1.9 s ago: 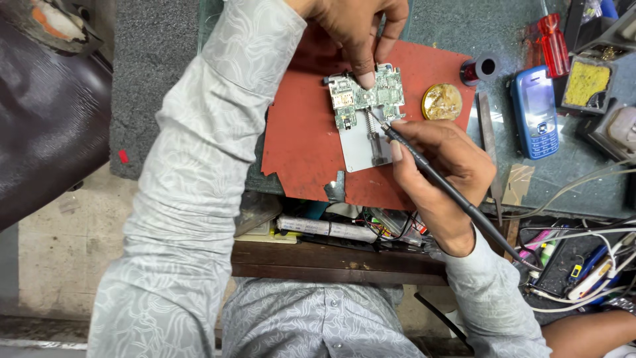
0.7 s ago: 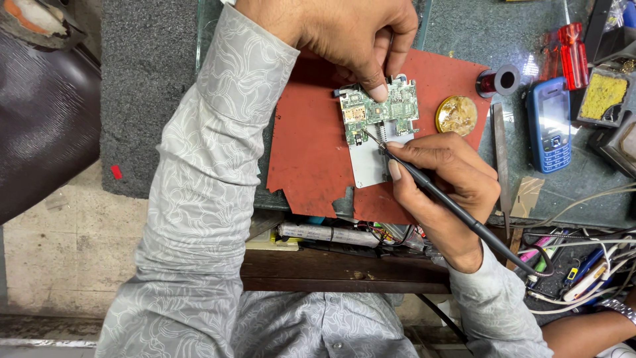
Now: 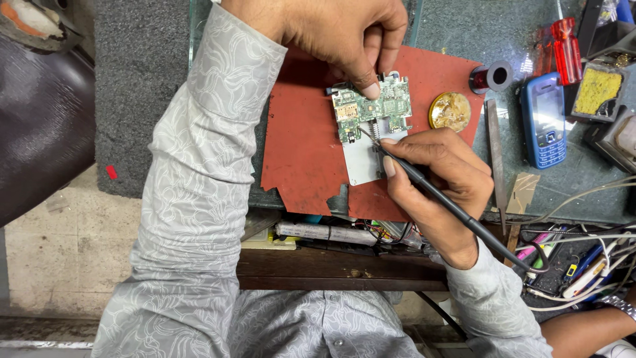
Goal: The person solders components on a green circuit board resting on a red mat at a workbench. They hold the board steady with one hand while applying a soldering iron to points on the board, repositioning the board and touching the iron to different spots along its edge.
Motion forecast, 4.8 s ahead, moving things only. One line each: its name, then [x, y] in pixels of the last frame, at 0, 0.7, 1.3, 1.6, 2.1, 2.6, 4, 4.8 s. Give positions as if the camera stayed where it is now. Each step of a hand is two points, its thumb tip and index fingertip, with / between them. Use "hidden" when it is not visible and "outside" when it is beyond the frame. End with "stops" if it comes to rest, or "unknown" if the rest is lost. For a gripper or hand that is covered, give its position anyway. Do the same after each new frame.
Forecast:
black soldering iron: [439, 197] [440, 194] [443, 189] [443, 189] [445, 190] [446, 185] [448, 187] [453, 189]
left hand: [374, 95]/[379, 67] [383, 84]/[383, 61] [385, 79]/[383, 57] [387, 79]/[386, 56] [391, 79]/[389, 56] stops
right hand: [391, 163]/[391, 144] [391, 159]/[393, 139] [395, 155]/[398, 135] [396, 153]/[399, 135] [399, 154]/[402, 136] [399, 151]/[402, 128] [403, 149]/[405, 130] [408, 149]/[413, 137]

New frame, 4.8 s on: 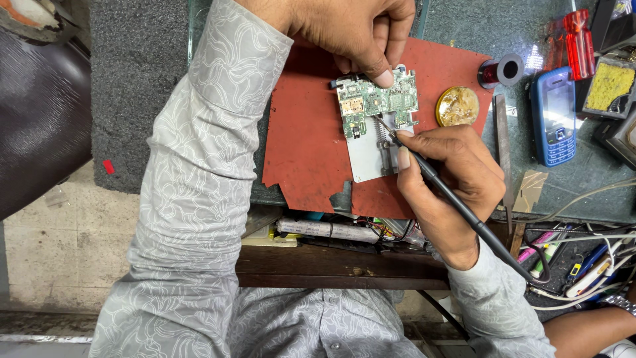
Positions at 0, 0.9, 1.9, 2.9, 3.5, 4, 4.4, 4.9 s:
black soldering iron: [449, 195] [439, 197] [439, 197] [438, 201] [436, 203] [435, 205] [498, 205] [509, 203]
left hand: [389, 81]/[389, 60] [388, 78]/[385, 57] [388, 80]/[385, 58] [388, 81]/[385, 57] [388, 80]/[385, 59] [386, 78]/[384, 56] [381, 81]/[379, 65] [375, 78]/[379, 63]
right hand: [404, 153]/[409, 141] [394, 155]/[397, 139] [395, 155]/[398, 138] [390, 161]/[396, 145] [387, 164]/[393, 148] [386, 164]/[390, 148] [452, 153]/[461, 148] [464, 144]/[468, 144]

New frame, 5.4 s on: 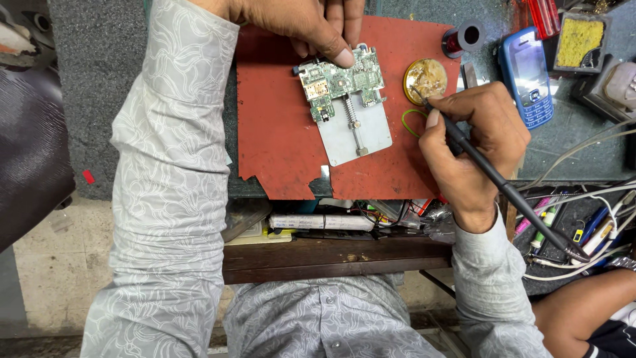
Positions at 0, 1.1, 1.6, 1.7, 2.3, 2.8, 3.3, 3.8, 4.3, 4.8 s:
black soldering iron: [489, 169] [438, 170] [433, 172] [434, 172] [431, 173] [429, 174] [428, 175] stops
left hand: [351, 60]/[350, 53] [361, 64]/[357, 50] [358, 71]/[354, 50] [356, 71]/[353, 50] [359, 71]/[356, 50] [359, 70]/[356, 50] stops
right hand: [437, 114]/[442, 113] [385, 136]/[386, 119] [377, 139]/[378, 124] stops

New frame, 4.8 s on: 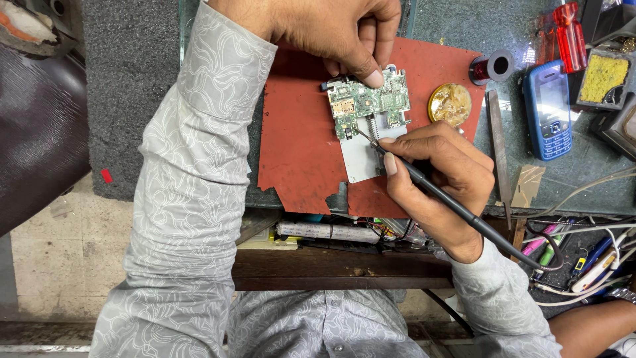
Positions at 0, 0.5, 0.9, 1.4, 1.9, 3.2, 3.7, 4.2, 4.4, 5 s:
black soldering iron: [444, 198] [444, 199] [446, 201] [444, 199] [444, 198] [441, 196] [443, 196] [443, 196] [443, 197] [458, 191]
right hand: [391, 158]/[390, 142] [391, 160]/[394, 148] [391, 159]/[394, 149] [391, 158]/[391, 144] [390, 158]/[390, 142] [388, 153]/[388, 139] [389, 155]/[390, 140] [388, 155]/[389, 140] [390, 157]/[390, 143] [396, 153]/[403, 143]

